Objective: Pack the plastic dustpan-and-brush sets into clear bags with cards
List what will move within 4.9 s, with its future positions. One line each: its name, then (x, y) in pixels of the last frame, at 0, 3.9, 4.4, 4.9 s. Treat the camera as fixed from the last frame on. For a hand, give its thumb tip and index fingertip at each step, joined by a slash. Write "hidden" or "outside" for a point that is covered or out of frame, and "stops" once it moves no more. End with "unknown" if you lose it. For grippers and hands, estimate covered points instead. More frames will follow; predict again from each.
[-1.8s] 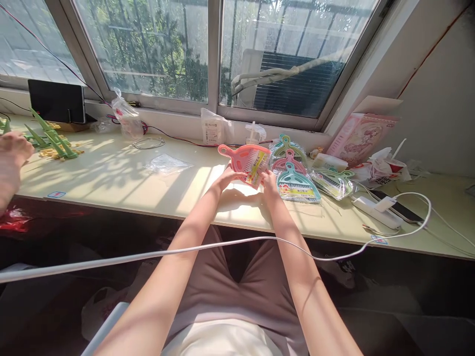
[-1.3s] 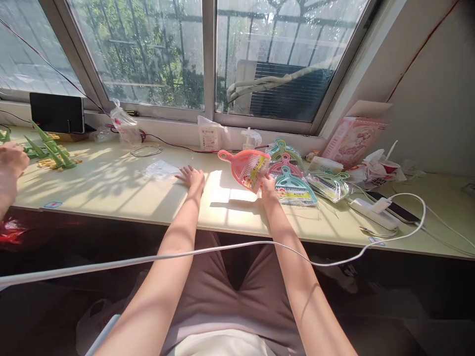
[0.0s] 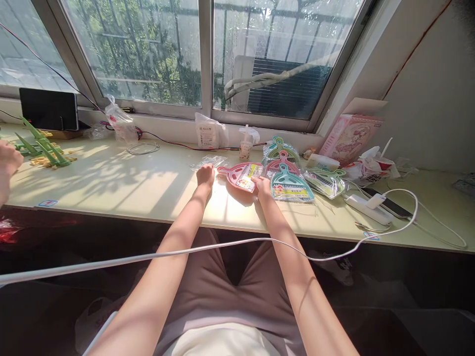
coral pink dustpan-and-brush set with card: (243, 177) hidden (251, 163) (253, 161)
clear plastic bag: (210, 163) hidden (253, 159) (254, 160)

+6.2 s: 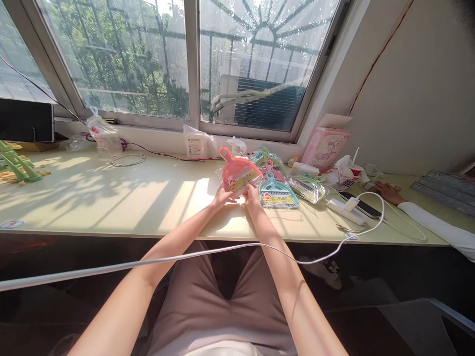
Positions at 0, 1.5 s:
coral pink dustpan-and-brush set with card: (239, 173) (205, 178)
clear plastic bag: (239, 173) (205, 177)
left hand: (241, 191)/(239, 183) (202, 184)/(204, 179)
right hand: (244, 181)/(245, 180) (228, 188)/(227, 180)

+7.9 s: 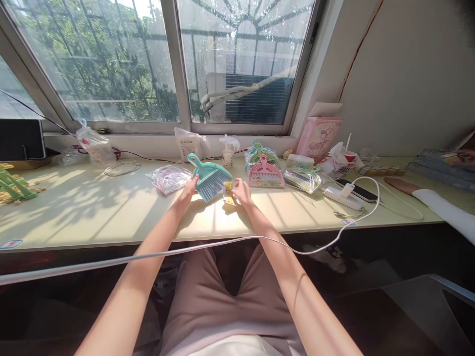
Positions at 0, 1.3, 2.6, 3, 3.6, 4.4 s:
teal dustpan: (210, 177) (222, 176) (211, 197) (210, 195) (208, 189) (208, 184)
teal hand brush: (211, 180) (224, 175) (246, 211) (248, 209) (209, 187) (208, 182)
left hand: (201, 171)/(205, 179) (217, 185)/(218, 177) (198, 185)/(198, 191) (197, 186)/(198, 187) (203, 172)/(204, 178) (205, 175)/(203, 175)
right hand: (233, 190)/(232, 181) (221, 179)/(231, 175) (244, 199)/(244, 197) (251, 197)/(250, 198) (216, 178)/(216, 178) (200, 167)/(205, 167)

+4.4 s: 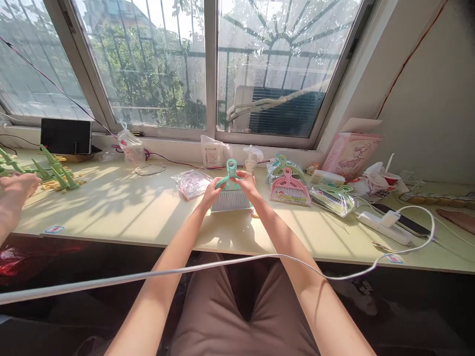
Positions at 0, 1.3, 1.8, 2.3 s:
teal dustpan: (231, 193) (223, 184) (235, 186) (235, 186)
yellow printed card: (254, 213) (255, 207) (248, 196) (247, 197)
left hand: (230, 183)/(227, 183) (221, 182)/(215, 184) (234, 186)/(232, 186) unknown
right hand: (225, 175)/(230, 175) (256, 199)/(254, 198) (247, 185)/(252, 190) (248, 190)/(252, 186)

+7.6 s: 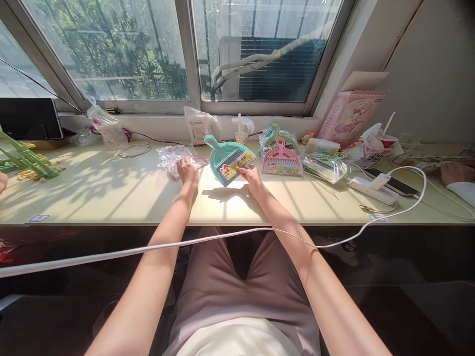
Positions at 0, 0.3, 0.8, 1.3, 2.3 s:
clear plastic bag: (179, 157) (180, 156) (193, 156) (208, 166) (193, 152)
left hand: (191, 167)/(192, 157) (197, 171)/(198, 166) (202, 173)/(206, 173) (213, 174)/(217, 172) (187, 162)/(191, 160)

